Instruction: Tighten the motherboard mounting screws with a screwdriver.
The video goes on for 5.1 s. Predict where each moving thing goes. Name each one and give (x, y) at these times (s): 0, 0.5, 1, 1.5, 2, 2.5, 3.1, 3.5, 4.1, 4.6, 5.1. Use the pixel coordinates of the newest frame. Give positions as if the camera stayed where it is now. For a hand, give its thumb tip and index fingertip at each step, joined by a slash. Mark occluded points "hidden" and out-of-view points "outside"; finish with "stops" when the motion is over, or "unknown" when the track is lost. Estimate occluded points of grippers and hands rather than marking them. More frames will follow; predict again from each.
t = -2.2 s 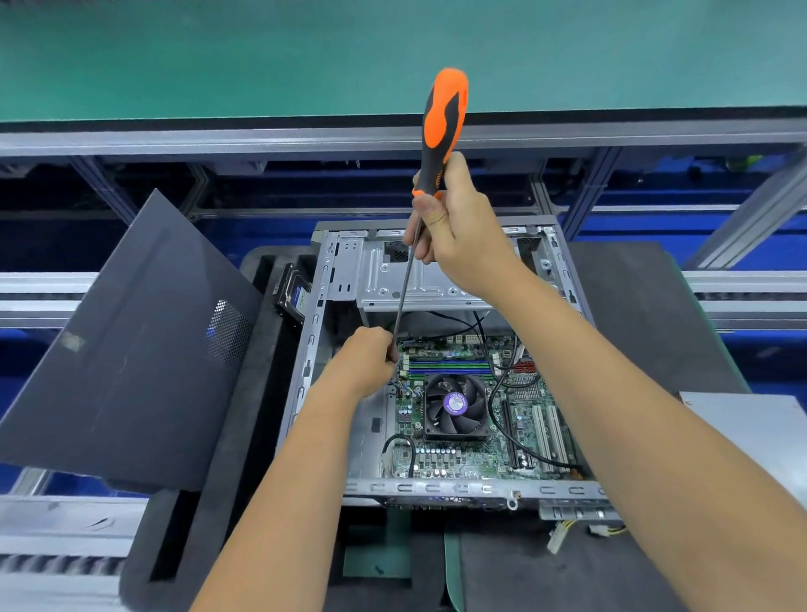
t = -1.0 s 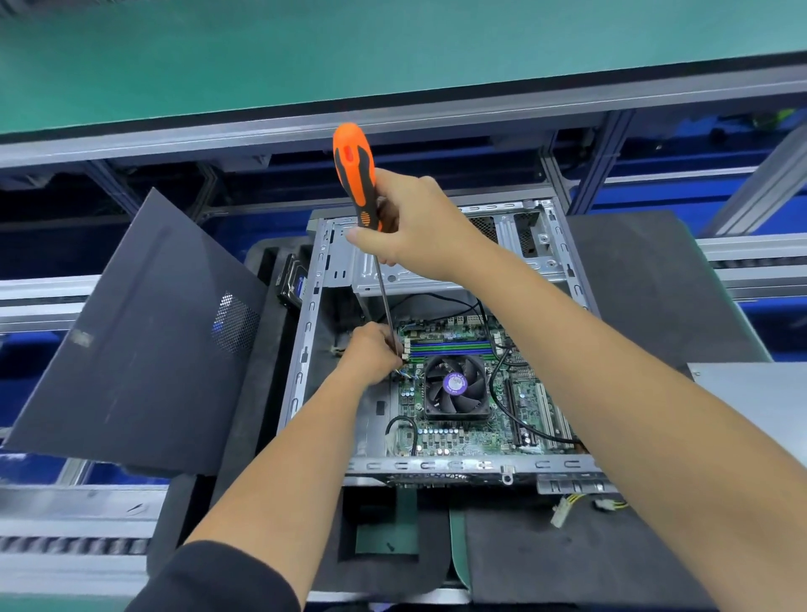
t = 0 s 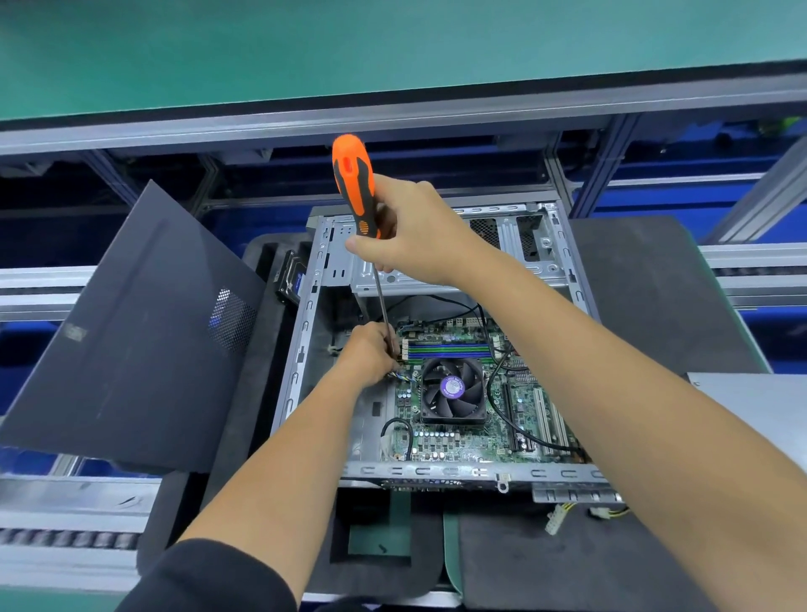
orange and black long screwdriver: (368, 232) (372, 231) (377, 234) (379, 233) (374, 238) (367, 249) (391, 244) (385, 245) (393, 242) (371, 250) (383, 246)
right hand: (352, 234)/(366, 219) (356, 235)/(367, 218) (357, 234)/(375, 221) (357, 237)/(362, 164) (382, 178)/(349, 195) (340, 194)/(346, 203) (368, 191)/(376, 193) (372, 189)/(369, 194) (357, 181)/(395, 184) (365, 196)/(357, 201) (335, 179)/(389, 178)

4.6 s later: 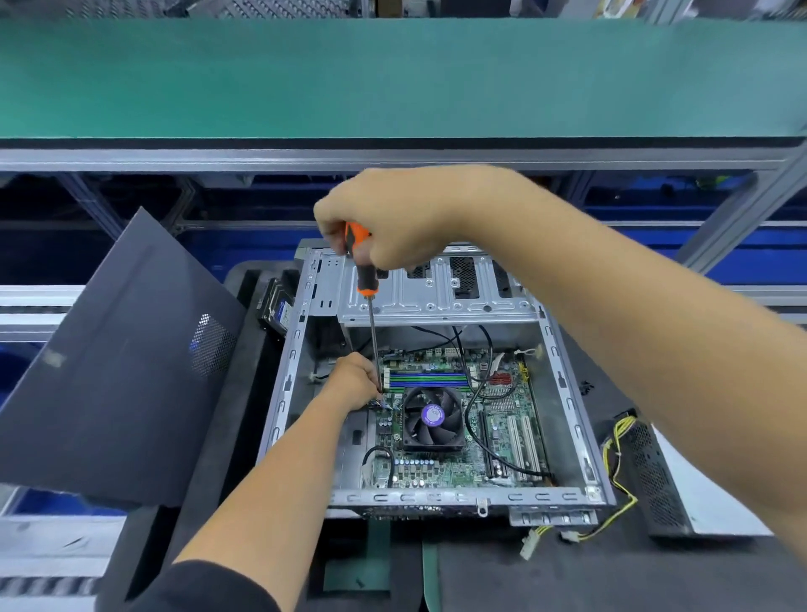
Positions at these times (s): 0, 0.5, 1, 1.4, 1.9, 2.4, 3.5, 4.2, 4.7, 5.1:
orange and black long screwdriver: (367, 288) (377, 284) (382, 277) (382, 281) (380, 280) (387, 288) (378, 288) (382, 294) (364, 281) (409, 138)
left hand: (385, 400)/(378, 392) (377, 394)/(376, 391) (374, 388)/(375, 387) (374, 385)/(374, 387) (371, 387)/(375, 388) (375, 390)/(374, 387) (364, 381)/(370, 384) (366, 388)/(371, 388) (375, 386)/(370, 375) (441, 360)/(437, 366)
right hand: (363, 240)/(356, 244) (336, 223)/(386, 225) (372, 236)/(380, 238) (377, 235)/(371, 241) (357, 230)/(375, 233) (355, 239)/(388, 241) (351, 251)/(366, 244) (342, 234)/(385, 238) (339, 258)/(363, 258) (380, 63)/(393, 94)

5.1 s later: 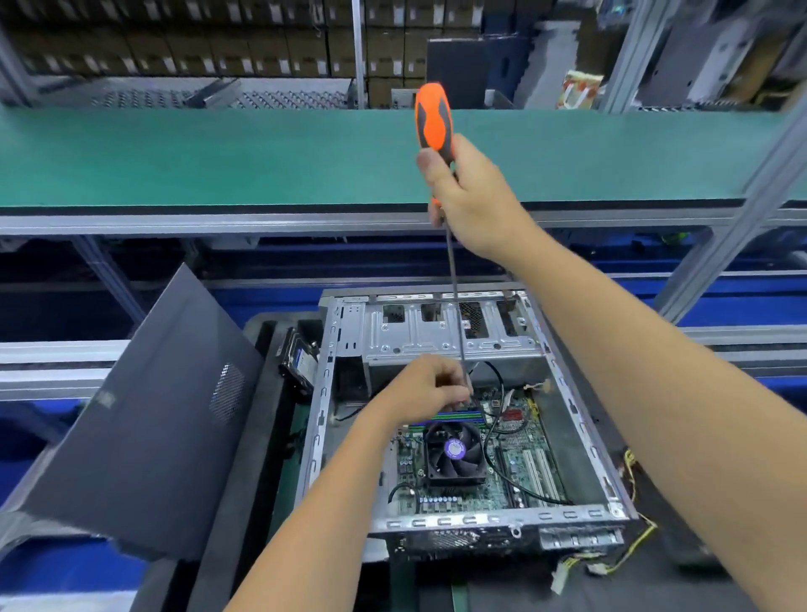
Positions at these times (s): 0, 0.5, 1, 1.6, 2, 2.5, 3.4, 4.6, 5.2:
orange and black long screwdriver: (443, 202) (646, 218) (643, 304) (632, 312) (651, 304) (655, 301) (678, 208) (442, 250) (457, 256)
small dark screw: hidden hidden hidden hidden hidden hidden (638, 381) (413, 400) (421, 413)
left hand: (464, 390)/(460, 397) (618, 369)/(624, 372) (606, 404)/(604, 398) (601, 399)/(602, 402) (607, 402)/(608, 404) (600, 397)/(608, 397) (622, 321)/(635, 323) (410, 402)/(416, 404) (416, 416)/(426, 420)
right hand: (422, 150)/(430, 171) (638, 161)/(643, 184) (636, 267)/(639, 286) (623, 278)/(624, 295) (638, 272)/(647, 288) (642, 269)/(651, 285) (686, 152)/(688, 174) (439, 203)/(447, 219) (456, 212)/(463, 229)

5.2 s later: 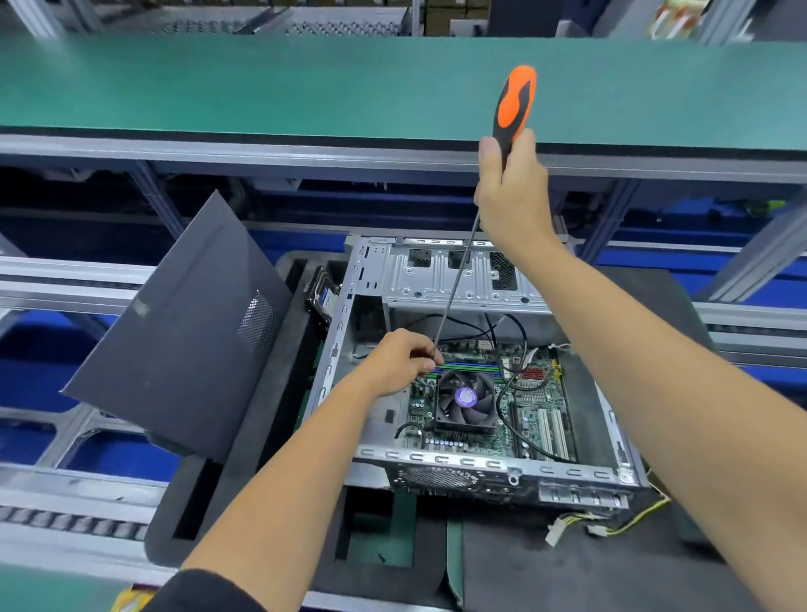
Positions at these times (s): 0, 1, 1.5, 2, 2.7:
orange and black long screwdriver: (485, 192) (459, 214) (447, 239) (437, 257) (410, 301)
small dark screw: (434, 358) (426, 393) (425, 410) (422, 424) (424, 431)
left hand: (428, 361)/(438, 365) (430, 392)/(441, 368) (431, 411)/(435, 403) (427, 423)/(431, 417) (410, 437)/(418, 434)
right hand: (489, 139)/(495, 160) (436, 185)/(455, 192) (427, 214)/(446, 216) (415, 237)/(437, 238) (394, 292)/(409, 292)

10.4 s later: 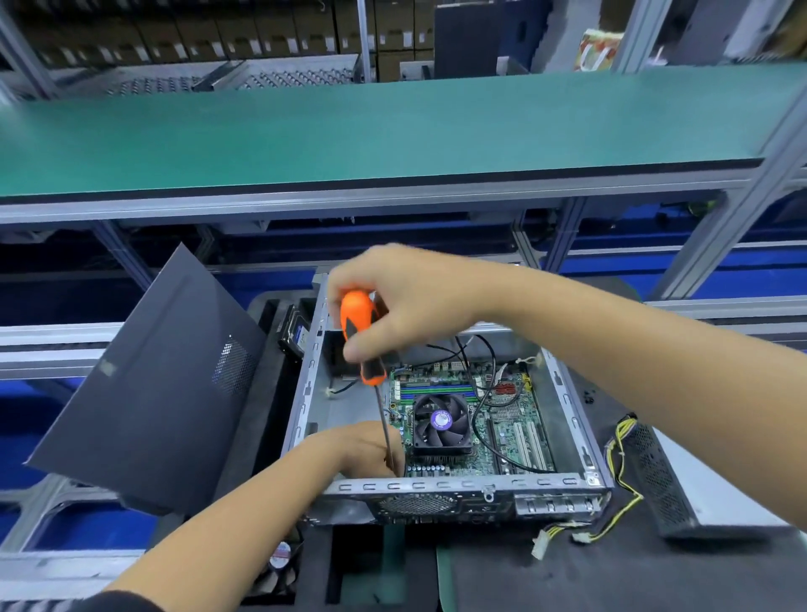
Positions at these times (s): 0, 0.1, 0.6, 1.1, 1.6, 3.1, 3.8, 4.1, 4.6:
orange and black long screwdriver: (372, 372) (370, 319) (425, 202) (556, 254) (662, 286) (565, 165) (567, 183) (565, 199) (583, 206)
small dark screw: hidden hidden hidden hidden hidden (495, 367) (478, 356) (482, 362) (497, 369)
left hand: (391, 478)/(393, 485) (404, 451)/(404, 456) (415, 367)/(418, 371) (514, 310)/(519, 316) (594, 360)/(595, 361) (493, 336)/(500, 333) (472, 361)/(477, 356) (479, 368)/(482, 362) (490, 373)/(496, 366)
right hand: (346, 354)/(345, 324) (332, 272)/(354, 260) (404, 143)/(416, 168) (530, 189)/(534, 227) (653, 236)/(651, 266) (577, 109)/(566, 144) (580, 122)/(570, 146) (576, 139)/(568, 162) (596, 145)/(588, 169)

